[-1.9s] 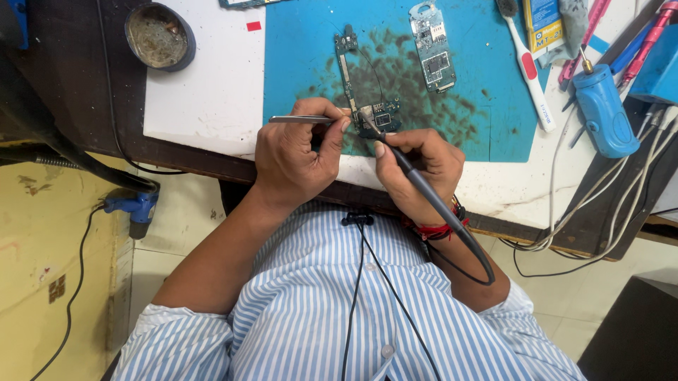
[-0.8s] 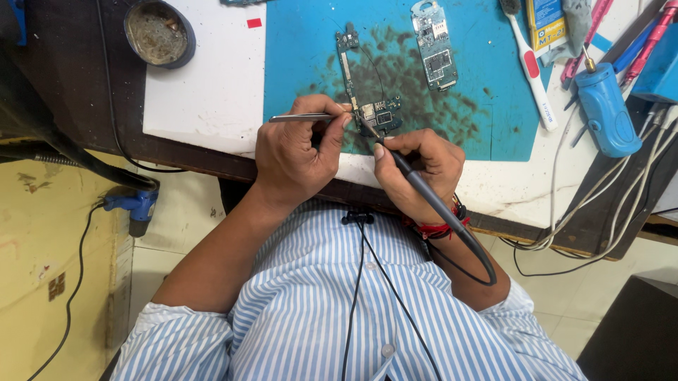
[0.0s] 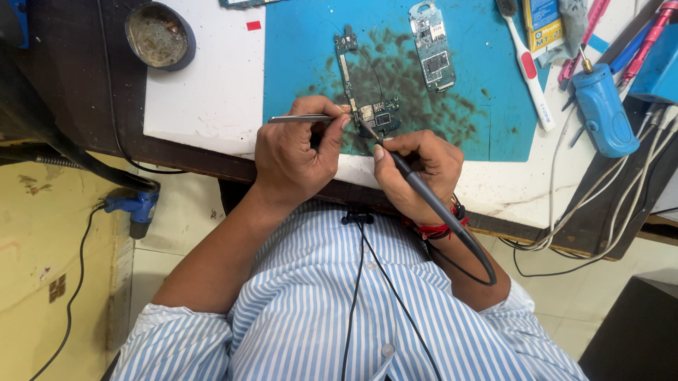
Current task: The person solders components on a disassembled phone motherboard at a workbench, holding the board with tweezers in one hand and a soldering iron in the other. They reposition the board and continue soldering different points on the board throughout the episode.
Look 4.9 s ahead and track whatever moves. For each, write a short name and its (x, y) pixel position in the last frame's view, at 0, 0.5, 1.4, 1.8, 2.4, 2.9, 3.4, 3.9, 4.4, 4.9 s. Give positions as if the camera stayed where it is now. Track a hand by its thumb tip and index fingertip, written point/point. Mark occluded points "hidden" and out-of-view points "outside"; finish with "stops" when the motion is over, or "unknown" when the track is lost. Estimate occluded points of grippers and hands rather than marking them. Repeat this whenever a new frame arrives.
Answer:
metal tweezers: (307, 119) (308, 120) (307, 120) (307, 120) (307, 120) (308, 119) (285, 120) (293, 116) (309, 115) (273, 102)
soldering iron with dark handle: (418, 184) (419, 185) (419, 185) (418, 185) (416, 182) (421, 189) (396, 153) (394, 167) (394, 163) (393, 150)
left hand: (345, 116)/(333, 110) (346, 116)/(332, 111) (347, 117)/(333, 112) (346, 115)/(333, 112) (345, 116)/(333, 111) (345, 115)/(334, 110) (333, 115)/(317, 106) (333, 114)/(322, 106) (341, 112)/(327, 102) (323, 105)/(305, 90)
right hand: (381, 147)/(391, 146) (380, 149)/(389, 146) (380, 148)/(390, 146) (380, 147)/(390, 146) (378, 145)/(387, 141) (384, 150)/(391, 146) (354, 137)/(405, 87) (372, 136)/(384, 120) (383, 128)/(388, 108) (360, 132)/(392, 94)

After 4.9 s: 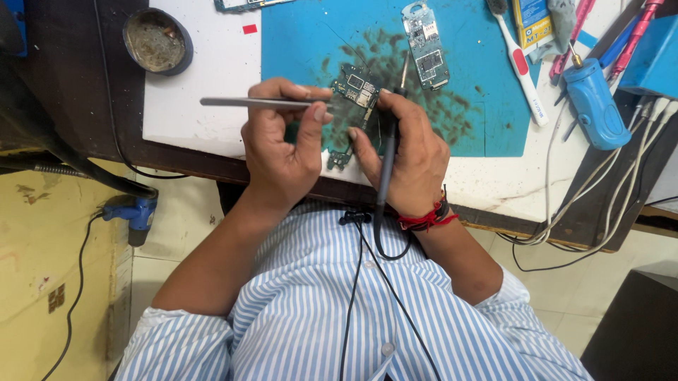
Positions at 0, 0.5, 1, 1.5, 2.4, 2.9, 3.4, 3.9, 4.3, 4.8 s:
L-shaped phone motherboard: (363, 104) (354, 110) stops
metal tweezers: (270, 104) (292, 100) (299, 96) stops
soldering iron with dark handle: (390, 148) (387, 159) (416, 174) stops
left hand: (319, 105)/(301, 91) (335, 100)/(320, 90) (340, 97)/(329, 96) stops
right hand: (356, 131)/(387, 93) (366, 135)/(372, 105) (381, 136)/(393, 131) (375, 137)/(385, 132) (376, 136)/(384, 131) (375, 137)/(387, 135) stops

